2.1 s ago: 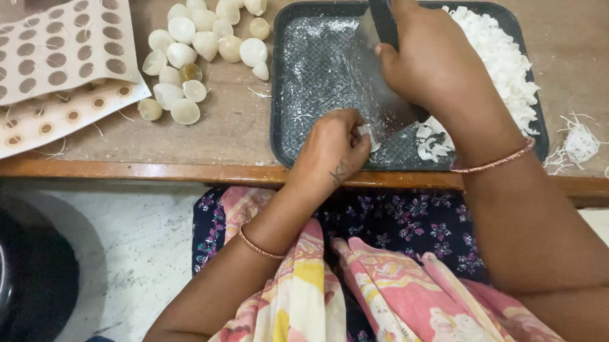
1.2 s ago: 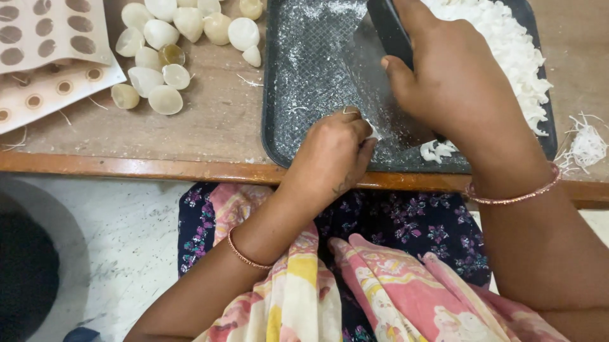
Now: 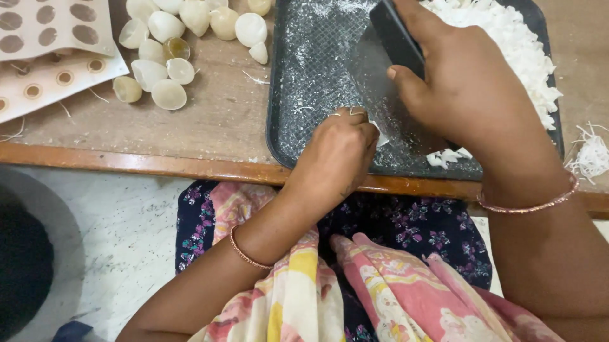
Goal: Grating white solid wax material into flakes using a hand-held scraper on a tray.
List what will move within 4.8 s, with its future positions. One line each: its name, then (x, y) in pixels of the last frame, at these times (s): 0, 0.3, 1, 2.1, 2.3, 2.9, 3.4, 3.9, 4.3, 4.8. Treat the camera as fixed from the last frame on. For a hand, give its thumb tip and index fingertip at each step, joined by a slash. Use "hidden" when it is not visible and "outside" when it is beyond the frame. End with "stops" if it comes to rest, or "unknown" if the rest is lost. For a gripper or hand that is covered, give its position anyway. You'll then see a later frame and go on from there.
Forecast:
metal scraper with black handle: (386, 74) (356, 72) (398, 77) (383, 82) (371, 78) (374, 81) (344, 75) (378, 80) (347, 78) (383, 77)
left hand: (371, 142)/(366, 148) (368, 142)/(364, 146) (369, 144)/(363, 140) (367, 146)/(364, 146) (367, 146)/(364, 146) (364, 147)/(360, 147) (362, 146)/(361, 144) (367, 149)/(366, 147) (363, 151)/(359, 149) (368, 149)/(360, 143)
right hand: (395, 76)/outside (363, 71)/(363, 0) (405, 73)/(420, 1) (394, 83)/(407, 6) (379, 87)/(384, 8) (380, 87)/(386, 9) (352, 85)/(342, 17) (386, 89)/(395, 6) (358, 82)/(351, 17) (390, 86)/outside

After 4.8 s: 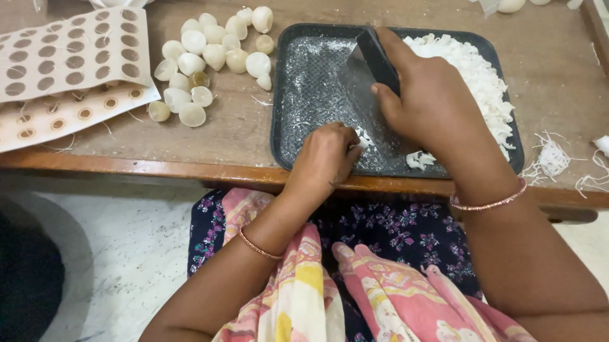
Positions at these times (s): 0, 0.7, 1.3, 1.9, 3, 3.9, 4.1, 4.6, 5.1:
metal scraper with black handle: (371, 84) (331, 86) (365, 100) (382, 90) (355, 96) (361, 91) (355, 90) (357, 92) (374, 86)
right hand: (377, 92)/(382, 22) (345, 101)/(338, 47) (371, 105)/(370, 45) (379, 85)/(382, 24) (365, 103)/(364, 43) (367, 97)/(368, 36) (362, 96)/(361, 37) (360, 81)/(356, 33) (371, 77)/(368, 35)

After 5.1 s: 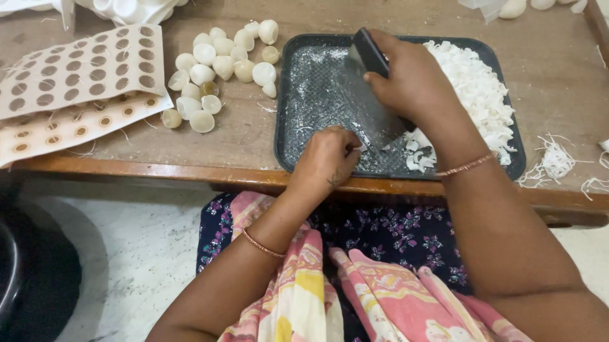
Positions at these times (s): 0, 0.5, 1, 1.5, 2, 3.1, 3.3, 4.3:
metal scraper with black handle: (371, 90) (353, 96) (348, 88) (363, 94) (345, 99) (367, 96) (362, 91) (344, 95)
thin white wax piece: (363, 147) (359, 145) (359, 145) (359, 144) (358, 142) (363, 136) (362, 134) (361, 145)
right hand: (368, 82)/(365, 44) (358, 104)/(359, 47) (354, 93)/(356, 40) (371, 102)/(373, 42) (353, 109)/(346, 55) (369, 106)/(371, 50) (369, 104)/(370, 48) (352, 100)/(344, 49)

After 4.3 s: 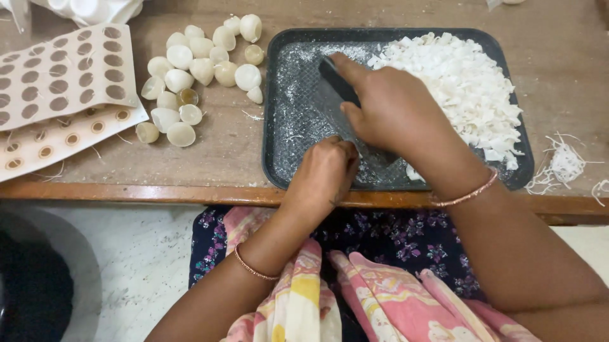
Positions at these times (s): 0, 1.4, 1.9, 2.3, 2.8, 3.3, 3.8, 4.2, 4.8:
metal scraper with black handle: (339, 103) (367, 112) (336, 102) (318, 93) (402, 110) (369, 109) (374, 104) (354, 112) (371, 108)
right hand: (348, 108)/(338, 51) (371, 114)/(372, 50) (347, 114)/(337, 54) (330, 116)/(314, 62) (401, 105)/(414, 50) (375, 114)/(378, 55) (377, 106)/(382, 47) (361, 119)/(359, 59) (375, 112)/(378, 53)

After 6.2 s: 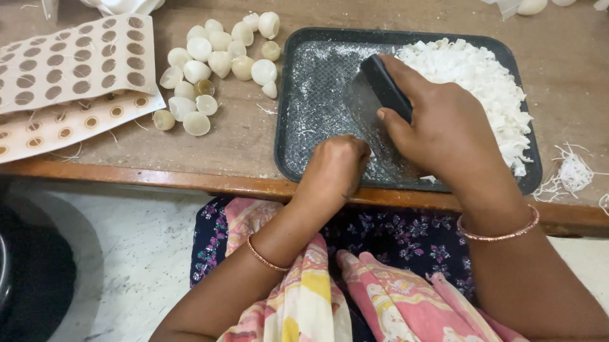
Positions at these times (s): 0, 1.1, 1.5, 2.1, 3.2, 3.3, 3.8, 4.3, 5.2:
metal scraper with black handle: (378, 109) (348, 106) (414, 93) (326, 157) (416, 74) (415, 72) (426, 75) (422, 93) (404, 107)
round white wax dome: (264, 72) (264, 72) (264, 72) (264, 72) (356, 113) (347, 117) (335, 114) stops
small white wax cone: (270, 90) (270, 90) (270, 90) (270, 90) (270, 90) (270, 90) (276, 77) (315, 120) (366, 152)
left hand: (361, 155)/(360, 158) (354, 160)/(358, 161) (340, 140)/(344, 134) (259, 110)/(254, 90) (356, 128)/(359, 100) (344, 128)/(354, 96) (268, 82)/(276, 65) (287, 98)/(289, 78) (366, 160)/(368, 148)
right hand: (381, 114)/(384, 54) (360, 116)/(356, 61) (413, 90)/(428, 34) (373, 166)/(329, 144) (427, 82)/(415, 43) (424, 81)/(414, 41) (431, 76)/(426, 35) (428, 99)/(429, 48) (411, 122)/(400, 83)

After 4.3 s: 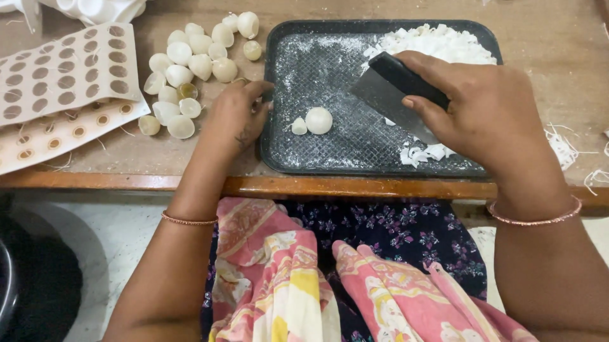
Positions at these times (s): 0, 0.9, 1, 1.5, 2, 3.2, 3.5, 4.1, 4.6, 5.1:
metal scraper with black handle: (398, 97) (383, 111) (383, 112) (385, 114) (382, 114) (383, 113) (384, 105) (364, 89) (343, 84) (330, 84)
round white wax dome: (319, 120) (319, 120) (319, 120) (362, 124) (327, 126) (304, 88) stops
small white wax cone: (299, 126) (350, 156) (350, 147) hidden hidden (348, 131) (351, 143) (354, 147) (358, 148) hidden
left hand: (270, 106)/(270, 86) (349, 165)/(351, 153) (349, 157)/(355, 139) (377, 128)/(350, 123) (317, 140)/(306, 124) (348, 130)/(351, 103) (353, 142)/(355, 121) (350, 150)/(350, 142) stops
right hand: (404, 103)/(401, 52) (391, 126)/(377, 87) (389, 127)/(375, 90) (388, 129)/(376, 94) (388, 129)/(378, 93) (390, 128)/(384, 95) (394, 116)/(396, 91) (369, 93)/(389, 70) (353, 95)/(373, 75) (339, 95)/(356, 74)

